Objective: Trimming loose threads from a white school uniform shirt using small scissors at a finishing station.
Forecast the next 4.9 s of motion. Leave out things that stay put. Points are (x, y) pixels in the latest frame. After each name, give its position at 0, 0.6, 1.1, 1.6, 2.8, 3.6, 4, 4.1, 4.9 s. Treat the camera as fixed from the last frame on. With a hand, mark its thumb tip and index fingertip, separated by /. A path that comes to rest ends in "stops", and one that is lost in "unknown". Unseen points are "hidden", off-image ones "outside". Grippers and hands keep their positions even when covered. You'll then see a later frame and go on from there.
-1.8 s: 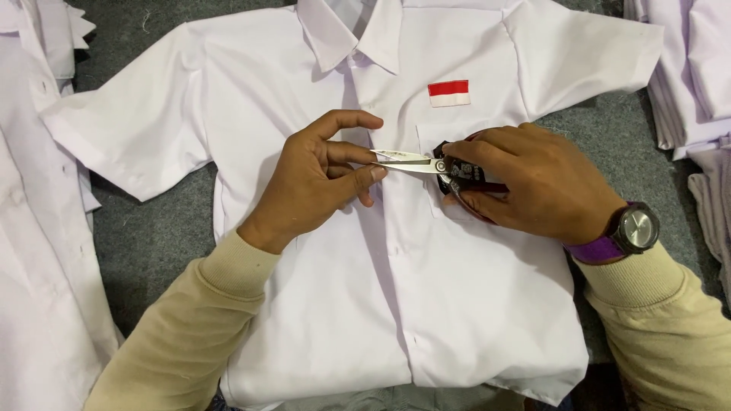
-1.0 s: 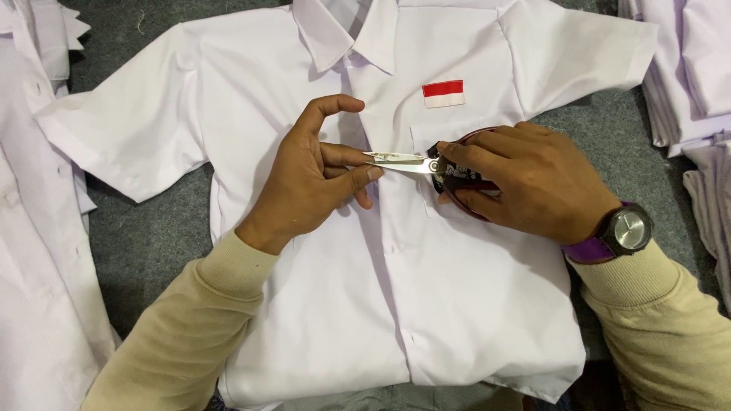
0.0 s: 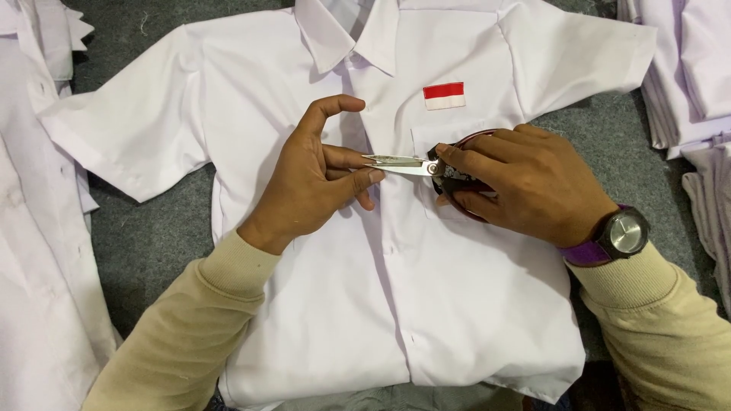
metal scissors with dark red handles: (442, 169) (442, 167) (459, 168) (443, 175) (418, 177) (413, 175) (435, 157) (449, 141) (451, 162)
left hand: (381, 175)/(361, 113) (382, 174)/(366, 120) (378, 168)/(379, 156) (364, 168)/(362, 171) (361, 161)/(359, 164) (351, 159)/(359, 172) (286, 107)/(292, 111) (249, 99)/(251, 103) (356, 188)/(341, 143)
right hand: (453, 190)/(443, 152) (454, 194)/(441, 149) (470, 190)/(459, 148) (457, 200)/(445, 158) (428, 200)/(420, 159) (422, 199)/(414, 158) (442, 185)/(440, 141) (460, 168)/(456, 125) (464, 188)/(452, 143)

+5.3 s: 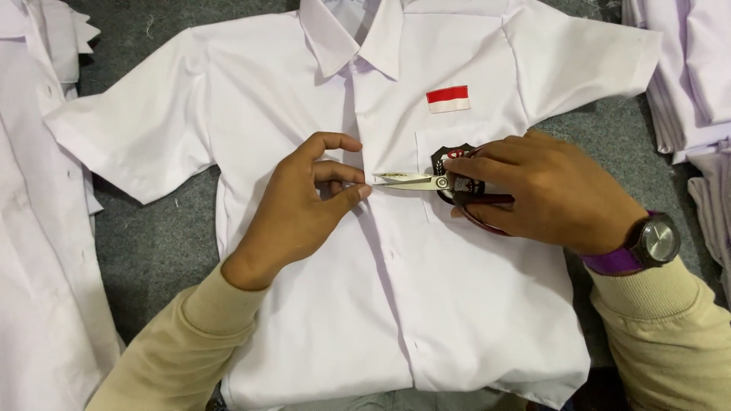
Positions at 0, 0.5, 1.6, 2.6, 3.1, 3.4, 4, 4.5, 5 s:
metal scissors with dark red handles: (449, 183) (447, 179) (455, 181) (452, 180) (449, 182) (448, 183) (452, 196) (456, 212) (440, 208)
right hand: (459, 210)/(448, 163) (468, 196)/(447, 159) (472, 200)/(454, 160) (468, 202)/(450, 160) (470, 205)/(443, 165) (469, 206)/(442, 166) (456, 227)/(444, 184) (455, 234)/(444, 223) (458, 201)/(424, 228)

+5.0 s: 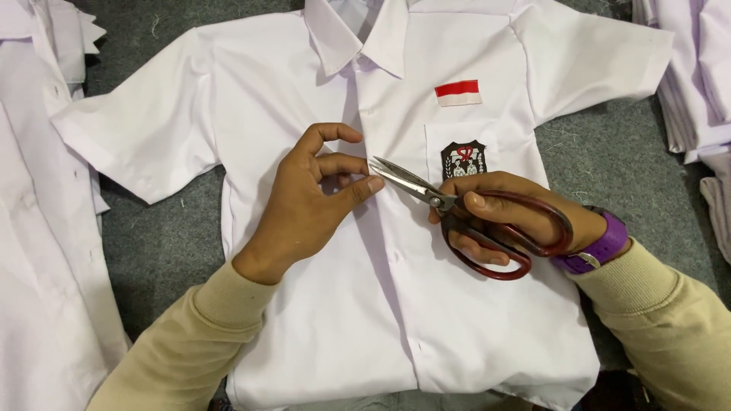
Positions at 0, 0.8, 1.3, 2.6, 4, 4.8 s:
metal scissors with dark red handles: (449, 207) (436, 212) (434, 211) (474, 188) (464, 189) (437, 191)
left hand: (381, 181)/(359, 143) (379, 178)/(359, 138) (379, 178)/(357, 137) (384, 190)/(386, 169) (377, 170)/(381, 171) (380, 170)/(383, 177)
right hand: (467, 200)/(432, 227) (458, 186)/(419, 245) (455, 189)/(421, 246) (469, 230)/(454, 190) (473, 217)/(459, 172) (440, 213)/(437, 169)

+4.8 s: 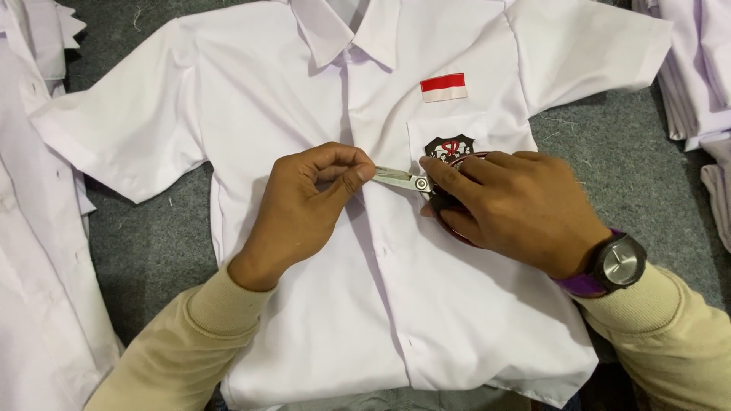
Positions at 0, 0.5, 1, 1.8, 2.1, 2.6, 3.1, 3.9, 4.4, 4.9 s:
metal scissors with dark red handles: (429, 186) (424, 188) (440, 187) (420, 189) (418, 190) (441, 171) (478, 128) (487, 245) (488, 267) (490, 265)
left hand: (369, 166)/(373, 173) (372, 168)/(373, 175) (367, 176)/(370, 168) (363, 168)/(368, 176) (363, 169)/(367, 177) (282, 122)/(288, 126) (261, 132)/(269, 134) (386, 251)/(381, 262) (376, 250)/(394, 253) (378, 250)/(390, 254)
right hand: (433, 208)/(428, 163) (424, 207)/(426, 167) (449, 206)/(440, 164) (416, 207)/(423, 167) (412, 208)/(422, 172) (437, 195)/(444, 152) (464, 157)/(482, 115) (499, 274)/(451, 267) (512, 292)/(465, 301) (505, 286)/(472, 300)

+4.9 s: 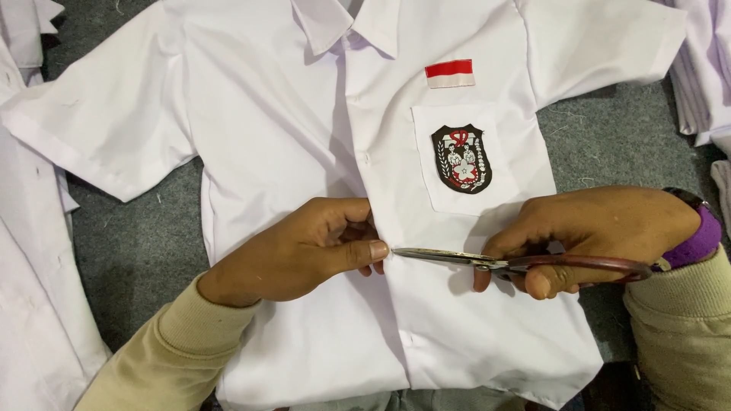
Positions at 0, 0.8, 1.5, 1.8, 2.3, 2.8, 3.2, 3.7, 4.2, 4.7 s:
metal scissors with dark red handles: (504, 265) (507, 264) (501, 259) (498, 263) (492, 259) (474, 256) (473, 259) (471, 259) (466, 259) (492, 245)
left hand: (386, 250)/(398, 254) (389, 251)/(395, 255) (388, 249)/(395, 252) (388, 251)/(395, 254) (389, 259)/(397, 249) (402, 259)/(388, 251) (399, 263)/(382, 257) (401, 264)/(399, 252) (400, 262)/(394, 253) (401, 262)/(392, 254)
right hand: (525, 289)/(482, 300) (521, 286)/(481, 302) (516, 286)/(478, 300) (513, 288)/(479, 305) (528, 256)/(475, 303) (508, 244)/(463, 298) (510, 251)/(464, 299) (505, 259)/(466, 302) (499, 265)/(464, 302) (508, 301)/(459, 245)

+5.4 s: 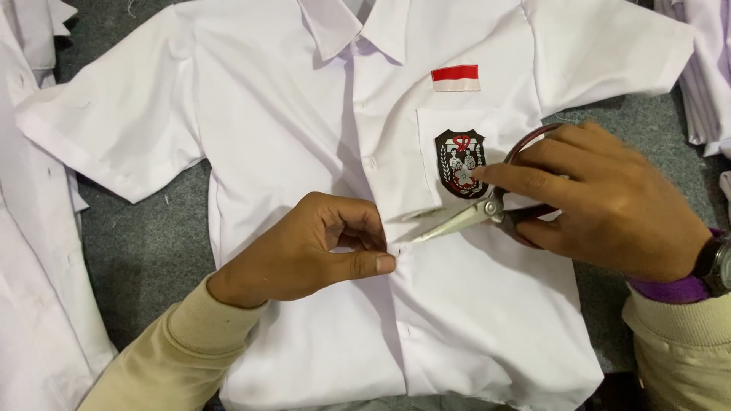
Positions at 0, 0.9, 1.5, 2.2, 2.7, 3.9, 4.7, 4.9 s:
metal scissors with dark red handles: (498, 207) (490, 211) (487, 211) (502, 175) (485, 180) (462, 227) (460, 224) (491, 214)
left hand: (394, 266)/(397, 257) (393, 264)/(403, 246) (392, 263)/(404, 245) (391, 248)/(373, 199) (393, 240)/(400, 242) (385, 230)/(394, 229) (384, 226)/(390, 226) (382, 238)/(393, 207)
right hand: (500, 210)/(483, 172) (503, 210)/(470, 178) (499, 208)/(466, 179) (484, 207)/(499, 158) (473, 211)/(479, 165) (477, 225)/(459, 200) (471, 217)/(459, 192) (495, 218)/(483, 187)

